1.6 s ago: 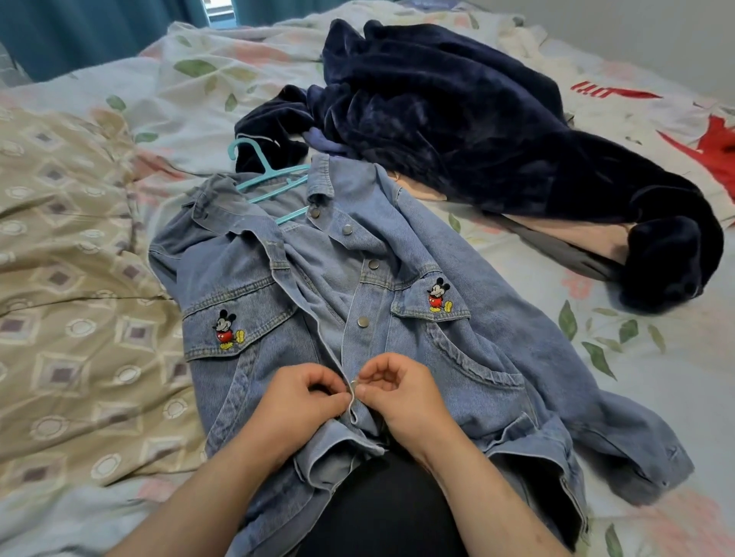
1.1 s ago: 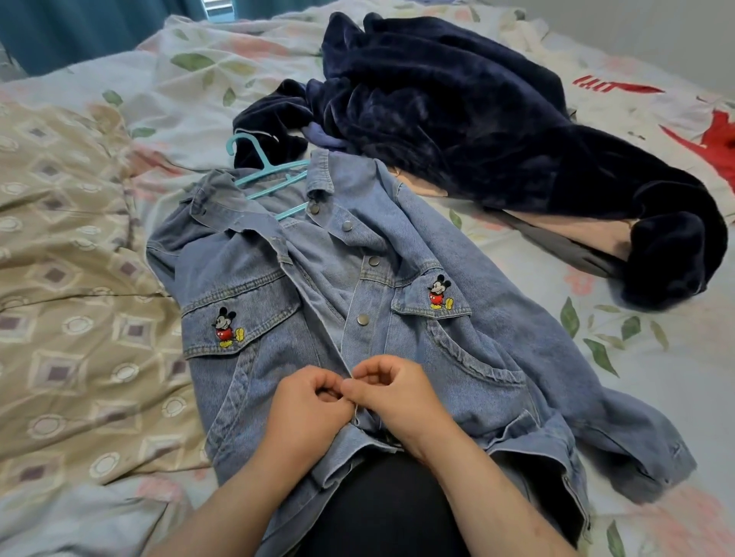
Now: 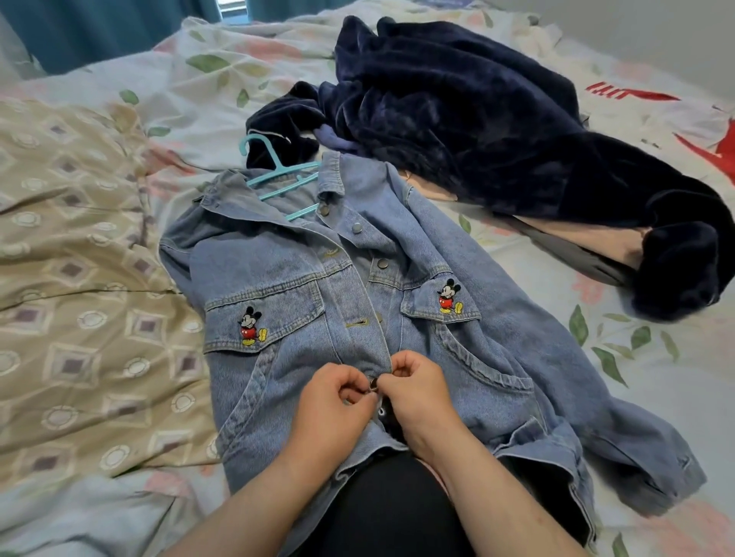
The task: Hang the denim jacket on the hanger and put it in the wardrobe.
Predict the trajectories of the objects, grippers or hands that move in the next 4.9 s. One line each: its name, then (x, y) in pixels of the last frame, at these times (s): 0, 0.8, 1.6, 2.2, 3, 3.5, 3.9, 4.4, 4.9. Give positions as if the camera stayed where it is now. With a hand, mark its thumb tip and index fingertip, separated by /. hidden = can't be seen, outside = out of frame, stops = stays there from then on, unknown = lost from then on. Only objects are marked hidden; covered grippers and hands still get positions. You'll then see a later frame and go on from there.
blue denim jacket: (373, 333) (370, 329) (368, 331) (358, 309) stops
left hand: (372, 396)/(367, 393) (365, 389)/(358, 379) (366, 403)/(362, 386) (372, 325)/(342, 325) (347, 339)/(350, 325) (338, 336)/(348, 328) (359, 342)/(352, 335) (350, 338)/(348, 335) (353, 351)/(350, 334)
right hand: (380, 389)/(386, 380) (366, 381)/(371, 372) (360, 380)/(374, 385) (378, 330)/(367, 314) (359, 337)/(355, 324) (355, 337)/(354, 329) (352, 326)/(351, 341) (362, 330)/(370, 332) (365, 344)/(362, 333)

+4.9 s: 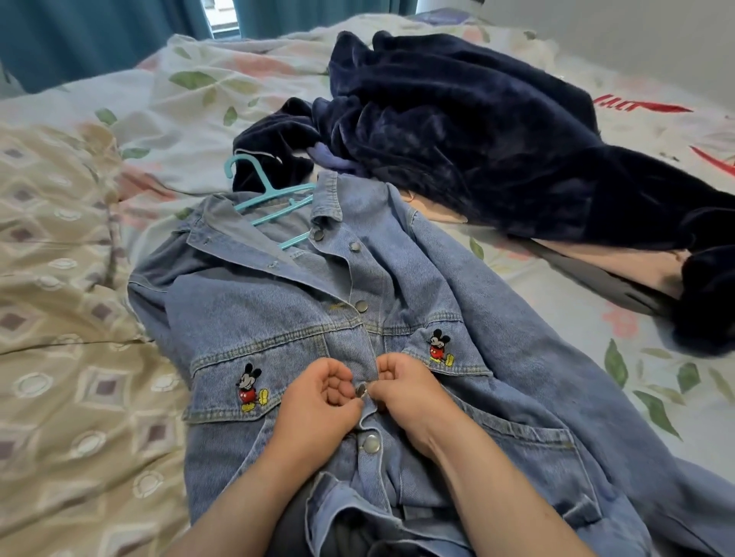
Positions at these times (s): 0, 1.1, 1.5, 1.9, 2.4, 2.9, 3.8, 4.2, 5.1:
blue denim jacket: (362, 356) (357, 327) (358, 318) (345, 299) (334, 284) (342, 293) (345, 298) stops
left hand: (356, 404)/(353, 384) (346, 296)/(350, 291) (327, 293)/(336, 290) (336, 294)/(324, 274) (331, 292)/(321, 266) (342, 293)/(330, 281) (341, 305)/(332, 289) (354, 308)/(337, 283) (349, 313)/(339, 281)
right hand: (370, 394)/(367, 383) (361, 380)/(360, 379) (377, 320)/(365, 333) (358, 310)/(348, 293) (342, 308)/(338, 289) (336, 309)/(338, 295) (349, 300)/(342, 297) (351, 303)/(337, 303) (347, 300)/(342, 291)

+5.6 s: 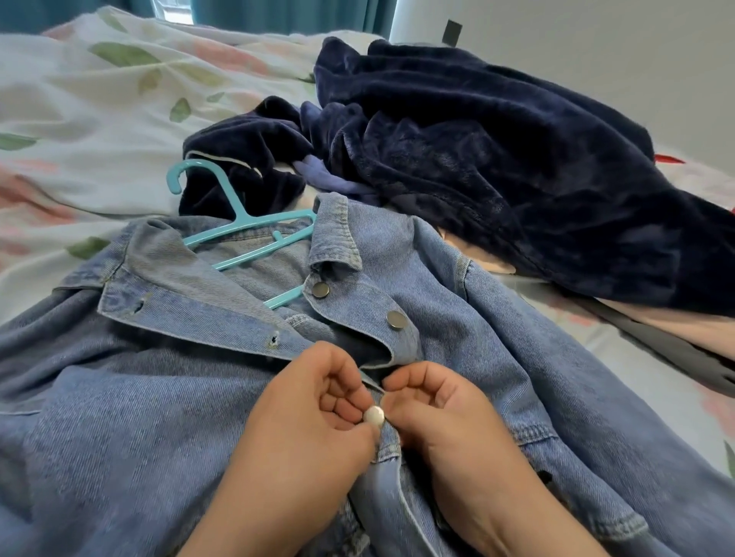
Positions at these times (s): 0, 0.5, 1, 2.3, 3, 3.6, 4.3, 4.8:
blue denim jacket: (379, 402) (339, 378) (308, 372) (288, 351) (284, 346) (282, 351) (300, 358) (291, 354)
left hand: (380, 426)/(371, 383) (284, 317)/(263, 310) (307, 323)/(249, 345) (310, 362)/(286, 307) (305, 360)/(277, 308) (320, 359)/(268, 301) (313, 382)/(287, 321) (326, 388)/(293, 313)
right hand: (371, 413)/(377, 389) (362, 316)/(374, 328) (339, 333)/(327, 320) (290, 354)/(302, 329) (284, 358)/(303, 332) (286, 341)/(298, 336) (309, 356)/(316, 332) (290, 361)/(305, 356)

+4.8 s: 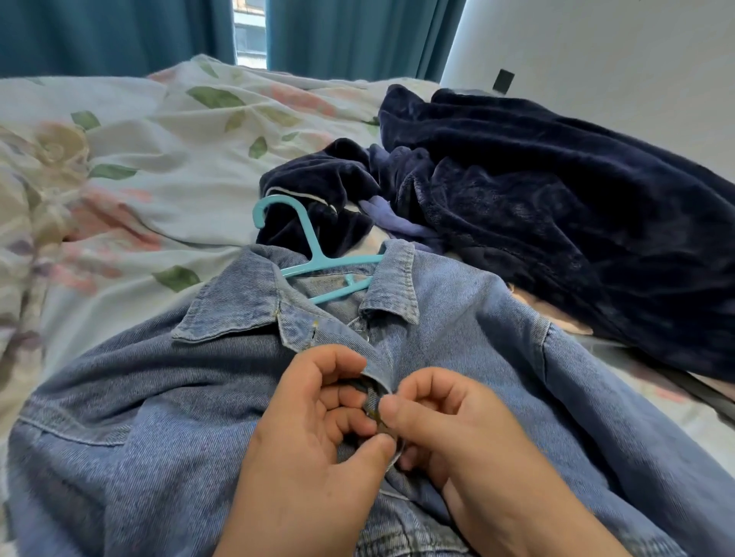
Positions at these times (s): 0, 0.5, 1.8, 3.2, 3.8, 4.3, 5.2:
blue denim jacket: (373, 413) (363, 413) (337, 402) (354, 412) (359, 414) stops
left hand: (407, 456)/(381, 370) (393, 435)/(360, 357) (319, 329)/(299, 311) (360, 352)/(342, 310) (361, 360)/(360, 312) (362, 360)/(358, 312) (365, 357)/(366, 313)
right hand: (372, 422)/(387, 418) (355, 425)/(375, 418) (343, 330)/(354, 333) (347, 347)/(353, 335) (356, 342)/(367, 338) (348, 347)/(349, 342) (349, 348)/(349, 339)

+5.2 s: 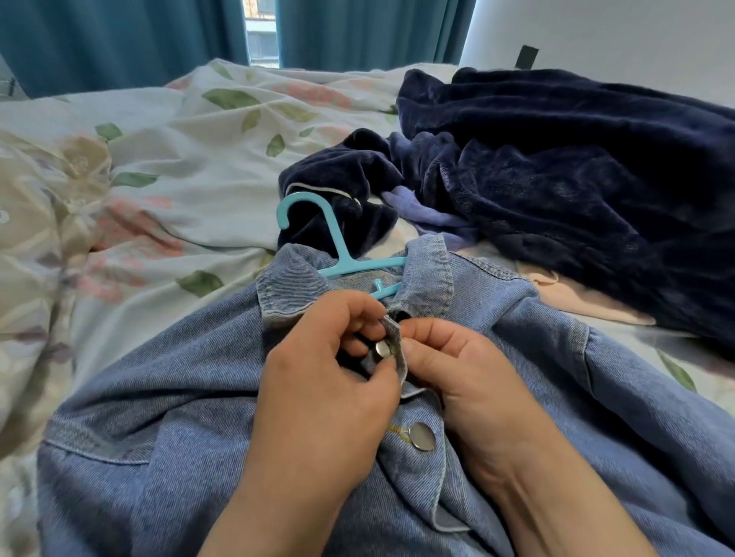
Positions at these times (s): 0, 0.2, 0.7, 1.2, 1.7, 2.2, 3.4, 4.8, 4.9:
blue denim jacket: (402, 425) (401, 427) (400, 422) (367, 413) (383, 423) (397, 455) (422, 467) (450, 533) outside
turquoise plastic hanger: (347, 265) (347, 265) (347, 265) (347, 265) (370, 291) (368, 305) (365, 304) (363, 325) (376, 353)
left hand: (399, 359)/(399, 312) (393, 358)/(390, 315) (371, 353)/(373, 312) (299, 325)/(278, 286) (310, 318)/(272, 323) (298, 324)/(269, 344) (302, 320)/(262, 344) (313, 338)/(267, 373) (316, 374)/(264, 425)
right hand: (381, 350)/(380, 340) (377, 351)/(376, 344) (382, 336)/(381, 346) (438, 257)/(427, 273) (421, 305)/(439, 284) (414, 311)/(440, 290) (422, 316)/(459, 318) (415, 326)/(438, 314) (433, 349)/(452, 332)

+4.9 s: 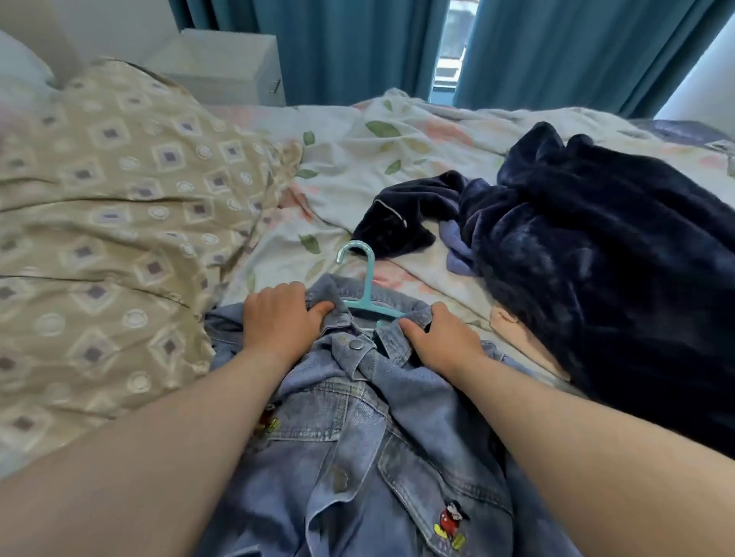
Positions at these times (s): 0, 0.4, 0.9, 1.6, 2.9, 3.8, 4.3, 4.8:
blue denim jacket: (367, 436) outside hidden hidden hidden hidden hidden hidden
turquoise plastic hanger: (366, 302) (427, 180) hidden hidden hidden hidden hidden hidden
left hand: (332, 296)/(302, 303) (280, 201)/(193, 218) unknown
right hand: (400, 317)/(426, 319) (545, 241)/(554, 151) unknown

